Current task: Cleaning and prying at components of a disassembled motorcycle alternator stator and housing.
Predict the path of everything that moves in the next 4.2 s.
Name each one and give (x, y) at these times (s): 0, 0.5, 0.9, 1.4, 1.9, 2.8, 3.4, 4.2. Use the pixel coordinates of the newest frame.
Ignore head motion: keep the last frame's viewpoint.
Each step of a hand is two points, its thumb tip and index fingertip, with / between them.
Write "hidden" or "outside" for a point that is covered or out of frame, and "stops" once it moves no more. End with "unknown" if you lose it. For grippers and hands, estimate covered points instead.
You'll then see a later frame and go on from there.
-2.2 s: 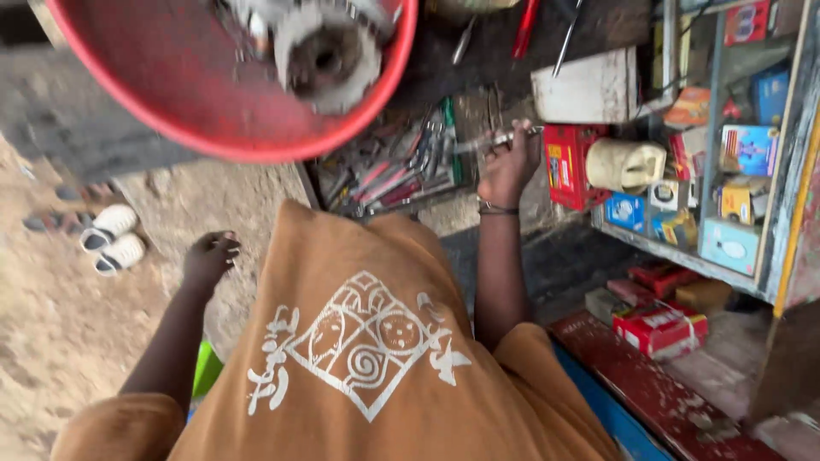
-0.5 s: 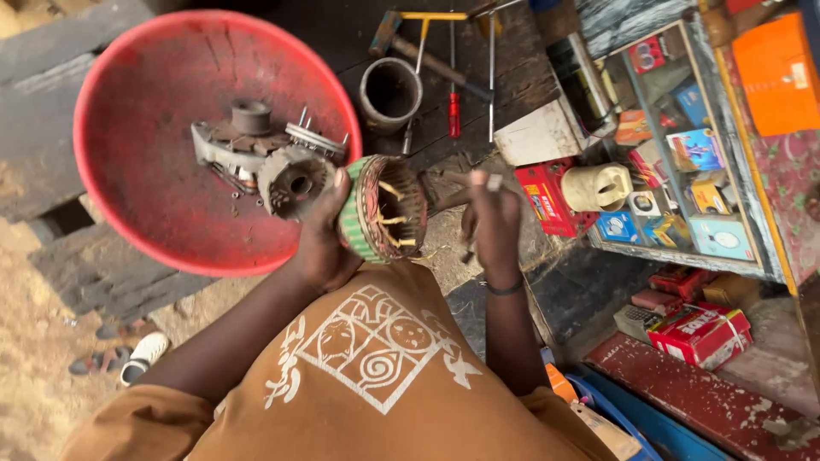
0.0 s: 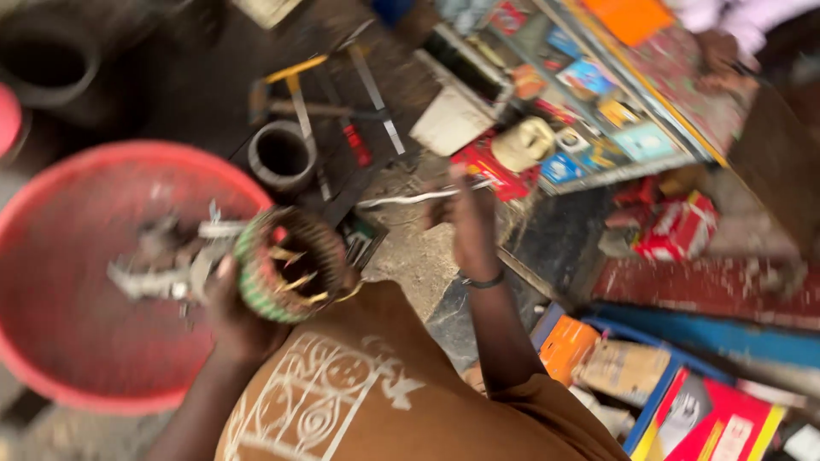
white toothbrush: (423, 196) (421, 216) (406, 233) (381, 258) (365, 259) (374, 231) (346, 245) (384, 209)
green stator ring with copper windings: (291, 265) (268, 261) (291, 257) (304, 263) (310, 254) (313, 259) (320, 254) (325, 260)
left hand: (222, 257)/(278, 226) (210, 255)/(261, 215) (221, 272)/(252, 213) (239, 283)/(264, 216) (241, 267)/(281, 227) (225, 267)/(281, 236) (220, 260)/(287, 234) (230, 263)/(302, 240)
right hand: (464, 169)/(434, 186) (446, 205)/(430, 211) (429, 218)/(417, 224) (394, 242)/(388, 241) (376, 251)/(371, 244) (374, 238)/(370, 235) (368, 228)/(372, 221) (401, 199)/(407, 199)

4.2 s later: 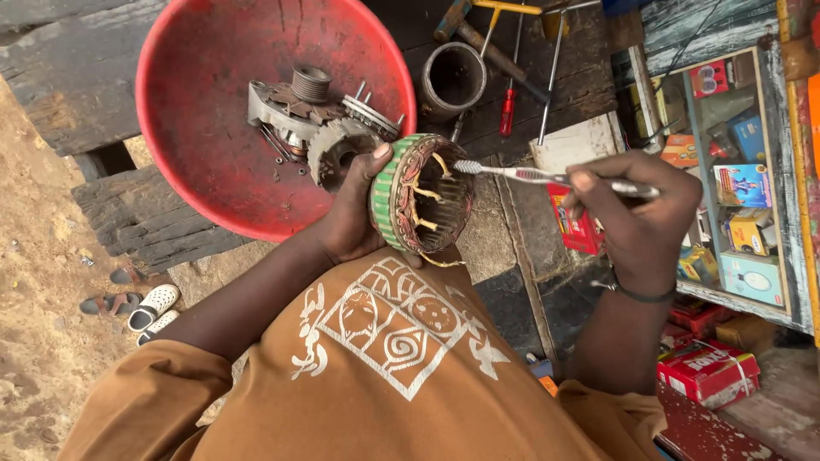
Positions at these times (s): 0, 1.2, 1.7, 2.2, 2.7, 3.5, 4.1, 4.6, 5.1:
white toothbrush: (553, 178) (423, 189) (415, 202) (456, 207) (466, 225) (484, 190) (507, 150) (482, 104) (434, 18)
green stator ring with copper windings: (422, 193) (222, 208) (237, 153) (248, 155) (256, 99) stops
alternator front housing with rotor and pulley: (295, 108) (295, 108) (295, 108) (295, 108) (308, 91) (301, 48) (187, 31) (281, 148) (404, 168)
left hand: (379, 144)/(440, 162) (221, 208)/(188, 182) (277, 177)/(236, 123) (291, 152)/(254, 81) (298, 131)/(332, 87) (283, 99)/(295, 19) (211, 64)/outside (234, 116)/(277, 136) (340, 154)/(374, 162)
right hand: (581, 178)/(581, 181) (441, 189)/(434, 185) (427, 202)/(425, 205) (469, 207)/(465, 211) (480, 220)/(476, 233) (496, 187)/(492, 203) (525, 164)/(505, 159) (368, 98)/(344, 90) (499, 95)/(436, 89)

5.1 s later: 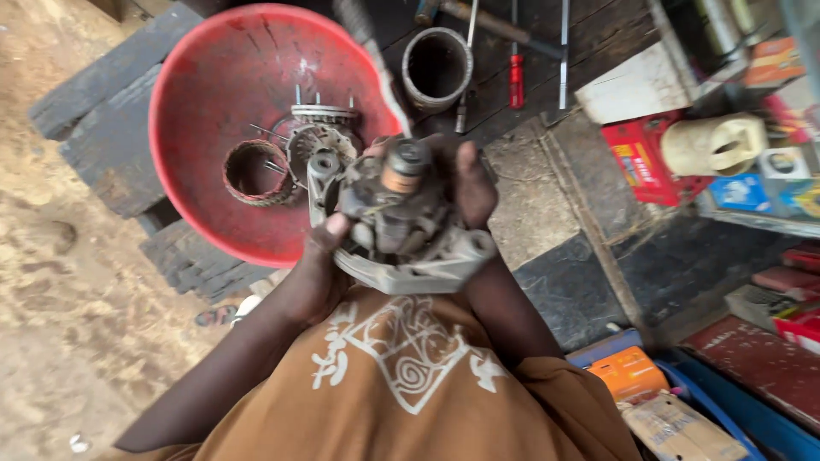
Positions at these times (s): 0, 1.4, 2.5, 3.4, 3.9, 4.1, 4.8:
white toothbrush: (387, 87) (337, 165) (301, 228) (379, 136) (374, 142) (359, 145) (332, 161)
alternator front housing with rotor and pulley: (397, 218) (386, 310) (328, 405) (360, 322) (359, 317) (357, 338) (370, 302)
left hand: (333, 218)/(377, 207) (355, 400)/(370, 247) outside/(359, 312) (314, 422)/(331, 258) (307, 421)/(331, 262) (294, 447)/(317, 276) (274, 423)/(324, 264)
right hand: (470, 142)/(401, 154) (478, 225)/(382, 230) (387, 364)/(360, 305) (357, 240)/(359, 214) (360, 233)/(371, 212) (364, 227)/(372, 203) (372, 194)/(368, 178)

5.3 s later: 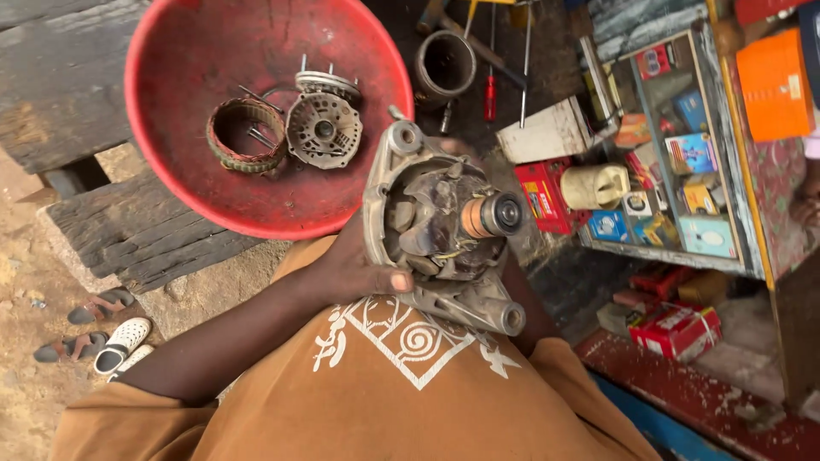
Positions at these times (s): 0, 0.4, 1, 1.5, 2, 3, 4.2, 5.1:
white toothbrush: (398, 115) (449, 124) (452, 85) (543, 40) (583, 7) (521, 60) (269, 110) (562, 205)
green stator ring with copper windings: (247, 136) (247, 136) (247, 136) (247, 136) (247, 136) (247, 136) (274, 116) (540, 200)
alternator front housing with rotor and pulley: (439, 228) (452, 231) (504, 189) (582, 149) (600, 113) (552, 143) (244, 237) (285, 122)
left hand: (406, 284)/(432, 174) (420, 261)/(437, 208) (490, 260)/(472, 162) (562, 179)/(535, 129) (518, 104)/(527, 148) (513, 110)/(499, 124) (281, 273)/(282, 270) (286, 140)/(264, 142)
right hand: (513, 162)/(471, 154) (543, 182)/(461, 160) (529, 159)/(480, 123) (571, 122)/(534, 84) (525, 139)/(531, 72) (448, 161)/(434, 134) (276, 148)/(277, 135) (536, 221)/(545, 211)

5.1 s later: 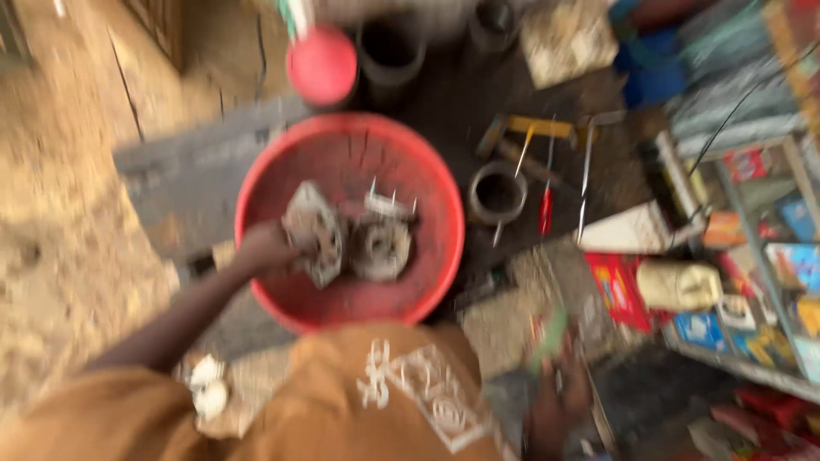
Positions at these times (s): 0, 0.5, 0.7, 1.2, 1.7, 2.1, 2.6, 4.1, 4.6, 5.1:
white toothbrush: (575, 352) (572, 301) (549, 265) (518, 273) (439, 277) (422, 281) (534, 293) (478, 321) (483, 315) (508, 299)
green stator ring with copper windings: (551, 343) (543, 316) (516, 286) (482, 326) outside outside outside outside outside outside
alternator front housing with rotor and pulley: (314, 234) (315, 222) (318, 212) (302, 230) (288, 239) stops
left hand: (312, 250)/(294, 248) (306, 243)/(288, 222) (309, 223)/(285, 197) (318, 231)/(276, 204) (400, 300)/(391, 235) (347, 270)/(388, 255) (339, 311)/(381, 234) (335, 352)/(371, 247) (357, 300)/(388, 251) (358, 283)/(415, 273)
right hand: (546, 365)/(557, 355) (535, 318)/(540, 314) (526, 291)/(530, 287) (501, 303)/(503, 294) (423, 330)/(432, 318) (402, 349)/(411, 279) (604, 316)/(571, 290) (497, 316)/(492, 315) (486, 316)/(497, 308) (495, 302)/(506, 299)

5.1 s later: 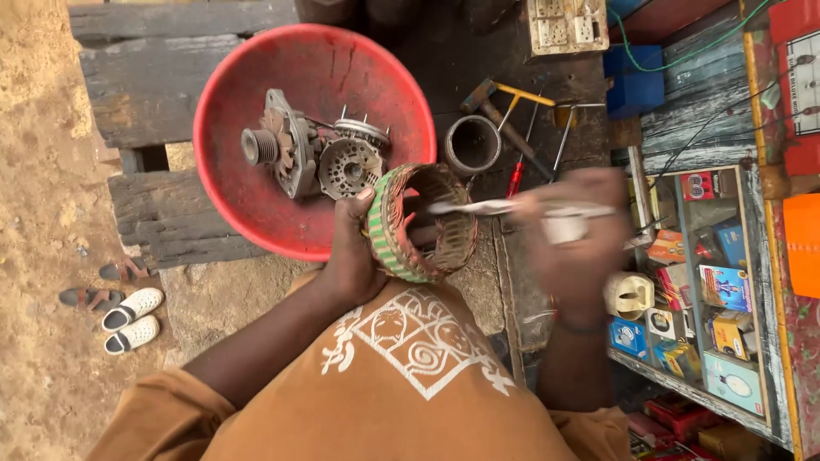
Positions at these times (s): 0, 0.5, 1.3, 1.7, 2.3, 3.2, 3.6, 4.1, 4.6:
white toothbrush: (519, 207) (535, 191) (538, 190) (516, 168) (554, 177) (519, 202) (508, 185) (481, 161) (569, 78)
green stator ring with copper windings: (422, 223) (424, 221) (422, 232) (429, 244) (425, 239) (426, 249) (436, 252) (432, 260) (422, 256)
left hand: (366, 189)/(422, 189) (374, 179)/(430, 190) (369, 173)/(440, 204) (396, 178)/(471, 215) (397, 178)/(472, 225) (404, 181)/(478, 233) (416, 185)/(482, 234) (421, 184)/(489, 240) (406, 182)/(474, 242)
right hand: (506, 210)/(517, 208) (519, 189)/(529, 198) (533, 185)/(543, 185) (491, 181)/(506, 167) (558, 152)/(581, 151) (514, 177)/(530, 179) (479, 199)/(503, 195) (455, 177)/(472, 147) (649, 123)/(643, 105)

